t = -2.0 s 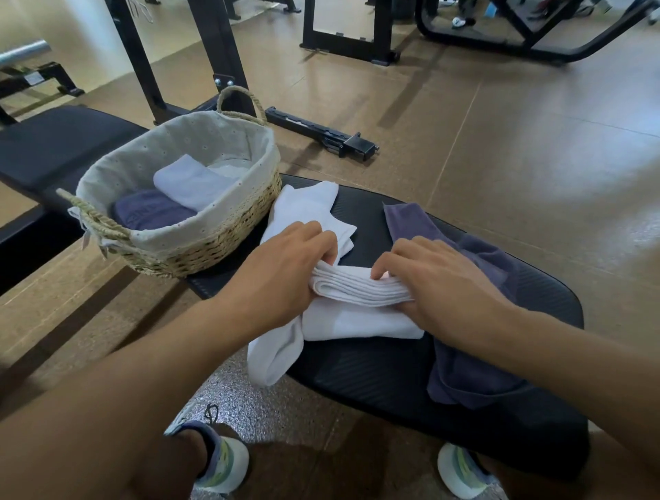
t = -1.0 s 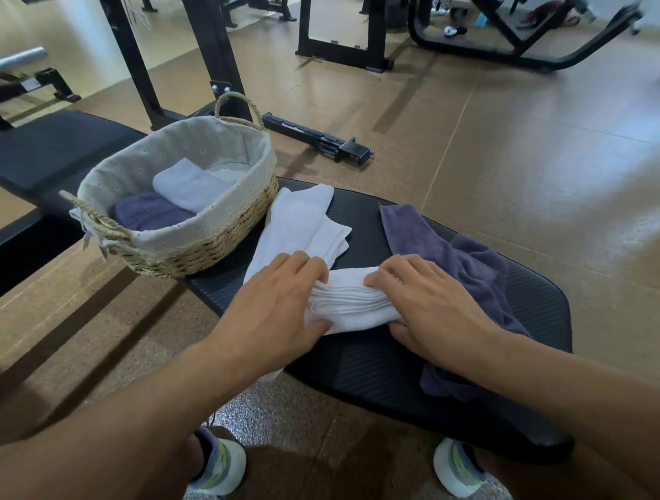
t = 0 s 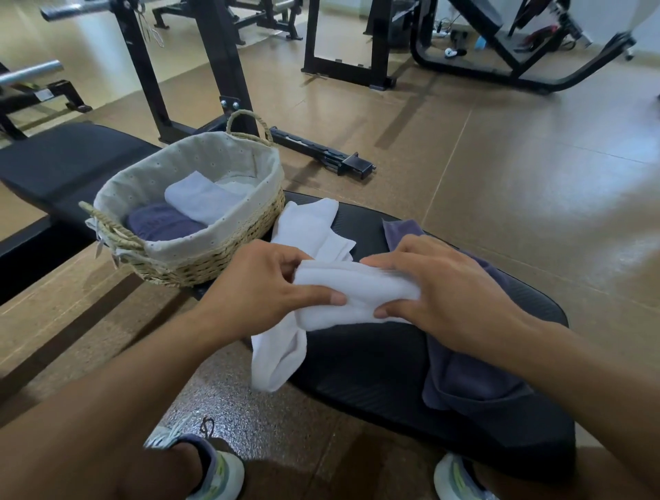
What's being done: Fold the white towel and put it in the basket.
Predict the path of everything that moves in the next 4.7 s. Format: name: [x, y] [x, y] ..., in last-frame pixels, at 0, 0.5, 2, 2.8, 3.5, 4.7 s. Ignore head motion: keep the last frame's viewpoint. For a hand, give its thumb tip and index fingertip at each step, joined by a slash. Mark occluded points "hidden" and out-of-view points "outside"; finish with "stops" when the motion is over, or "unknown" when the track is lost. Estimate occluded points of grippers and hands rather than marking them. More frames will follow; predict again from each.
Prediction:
white towel: [354, 295] [289, 266] [219, 171] [214, 167] [231, 172] [231, 172]
white towel: [306, 242] [306, 242] [306, 242] [306, 242] [291, 285] [315, 281]
left hand: [345, 300]/[328, 281] [274, 229]/[262, 195] [239, 244]/[218, 213] [233, 244]/[212, 207] [307, 327]/[297, 284] [314, 240]/[312, 271]
right hand: [373, 310]/[356, 259] [295, 286]/[289, 263] [231, 186]/[239, 184] [219, 178]/[229, 187] [336, 284]/[332, 262] [342, 273]/[334, 251]

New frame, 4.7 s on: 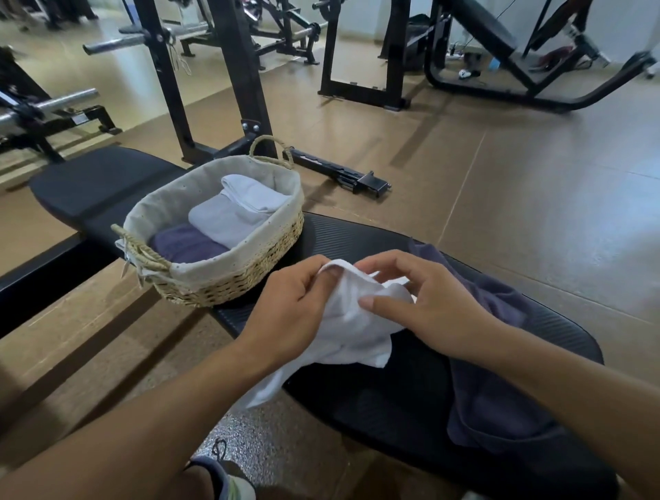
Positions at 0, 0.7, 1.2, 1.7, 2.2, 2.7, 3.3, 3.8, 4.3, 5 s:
white towel: [349, 322] [340, 341] [319, 318] [351, 328] [383, 310] [368, 334] [368, 337] [366, 320] [371, 329] [324, 349]
left hand: [335, 265]/[333, 296] [319, 261]/[306, 294] [263, 244]/[277, 248] [265, 256]/[289, 235] [273, 237]/[246, 278] [370, 290]/[368, 293] [361, 289]/[383, 326] [401, 324]/[397, 343] [357, 282]/[357, 308] [273, 213]/[292, 241]
right hand: [364, 299]/[355, 277] [363, 385]/[357, 351] [323, 403]/[325, 395] [418, 291]/[397, 270] [518, 222]/[521, 236] [366, 306]/[362, 270] [365, 303]/[372, 296] [360, 329]/[372, 323] [388, 310]/[372, 295] [354, 386]/[344, 347]

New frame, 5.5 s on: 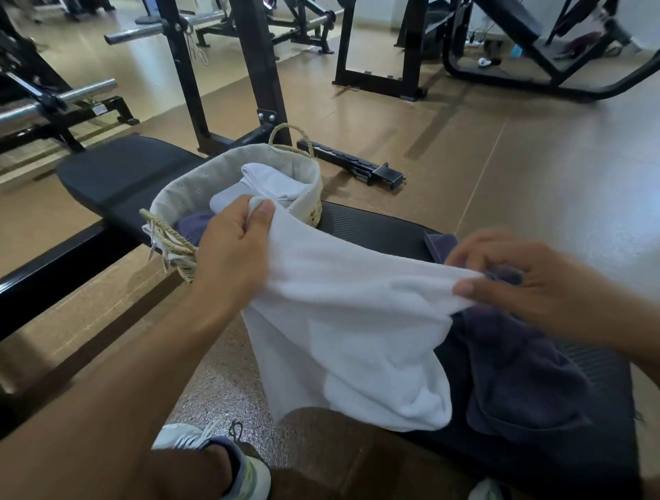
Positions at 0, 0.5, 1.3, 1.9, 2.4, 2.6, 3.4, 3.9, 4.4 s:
white towel: [351, 320] [370, 306] [409, 389] [405, 344] [407, 388] [407, 387] [402, 381] [378, 396] [351, 388]
left hand: [261, 198]/[269, 225] [268, 193]/[293, 199] [250, 188]/[275, 208] [313, 230]/[327, 247] [402, 286]/[405, 283] [399, 287]/[403, 285] [383, 328]/[407, 259] [427, 351]/[360, 327] [378, 330]/[364, 329]
right hand: [455, 289]/[467, 295] [520, 268]/[534, 272] [643, 278]/[594, 258] [473, 232]/[466, 268] [403, 295]/[407, 298] [404, 297]/[407, 296] [385, 329]/[401, 294] [400, 334]/[402, 290] [375, 355]/[366, 328]

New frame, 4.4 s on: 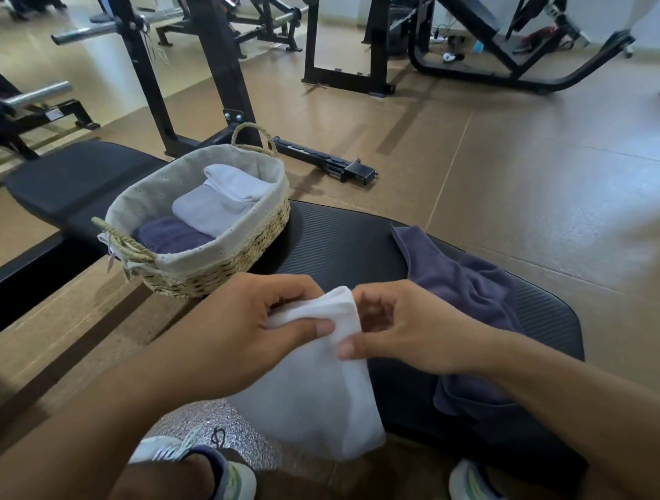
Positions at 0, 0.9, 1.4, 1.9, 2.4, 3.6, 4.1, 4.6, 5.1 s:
white towel: [315, 381] [362, 318] [348, 316] [363, 331] [359, 330] [371, 334] [371, 335] [372, 312] [376, 306]
left hand: [336, 322]/[324, 323] [264, 269]/[250, 270] [263, 285]/[287, 250] [381, 312]/[402, 305] [373, 285]/[377, 293] [385, 280]/[389, 300] [393, 287]/[392, 303] [341, 313]/[307, 287] [312, 286]/[273, 294]
right hand: [337, 347]/[330, 322] [440, 307]/[434, 298] [429, 284]/[437, 272] [400, 318]/[397, 318] [399, 301]/[402, 290] [394, 287]/[392, 284] [399, 305]/[401, 292] [445, 264]/[458, 260] [459, 247]/[456, 244]

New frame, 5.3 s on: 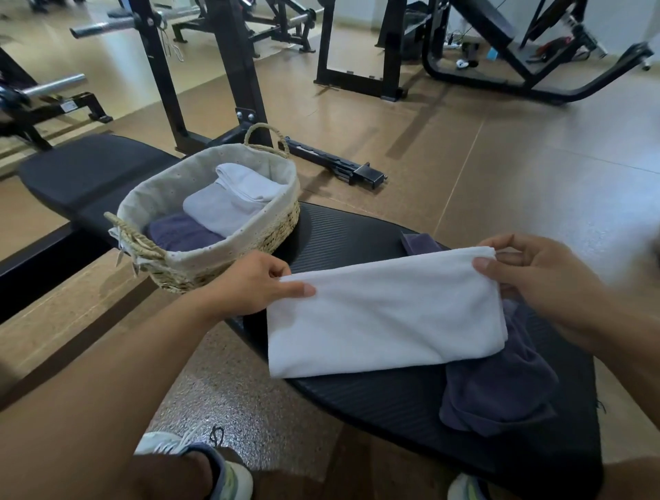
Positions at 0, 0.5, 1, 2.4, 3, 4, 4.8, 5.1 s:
white towel: [387, 313] [393, 291] [389, 292] [368, 345] [347, 360] [359, 297] [359, 304] [351, 303]
left hand: [316, 292]/[283, 294] [305, 274]/[297, 263] [289, 235]/[283, 247] [346, 293]/[351, 272] [357, 328]/[343, 307] [323, 306]/[339, 272] [328, 329]/[336, 279] [328, 313]/[334, 274]
right hand: [475, 261]/[474, 255] [493, 241]/[494, 238] [483, 243]/[482, 253] [364, 321]/[367, 279] [385, 375]/[376, 330] [392, 295]/[390, 271] [404, 299]/[382, 279] [375, 349]/[362, 268]

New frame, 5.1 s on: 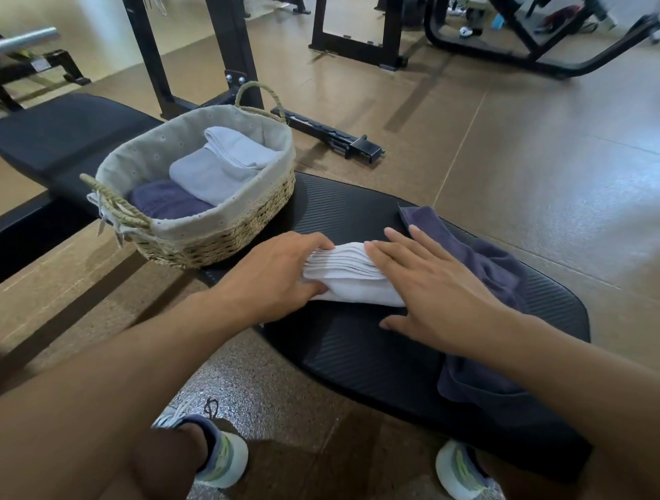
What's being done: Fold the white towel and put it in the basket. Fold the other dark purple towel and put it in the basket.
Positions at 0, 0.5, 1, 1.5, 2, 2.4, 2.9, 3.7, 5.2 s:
white towel: [351, 275] [358, 281] [356, 301] [352, 285] [251, 191] [167, 164] [171, 180] [181, 193] [164, 176]
left hand: [326, 286]/[332, 245] [340, 290]/[341, 266] [347, 302]/[340, 279] [337, 252]/[341, 249] [166, 154]/[169, 116] [84, 151]/[74, 124] [133, 181]/[113, 150] [170, 198]/[104, 150] [325, 235]/[301, 179]
right hand: [375, 322]/[363, 239] [389, 282]/[357, 251] [364, 299]/[349, 274] [357, 269]/[337, 244] [275, 171]/[261, 167] [169, 144]/[187, 153] [181, 162]/[208, 181] [196, 184]/[194, 166] [414, 248]/[414, 213]

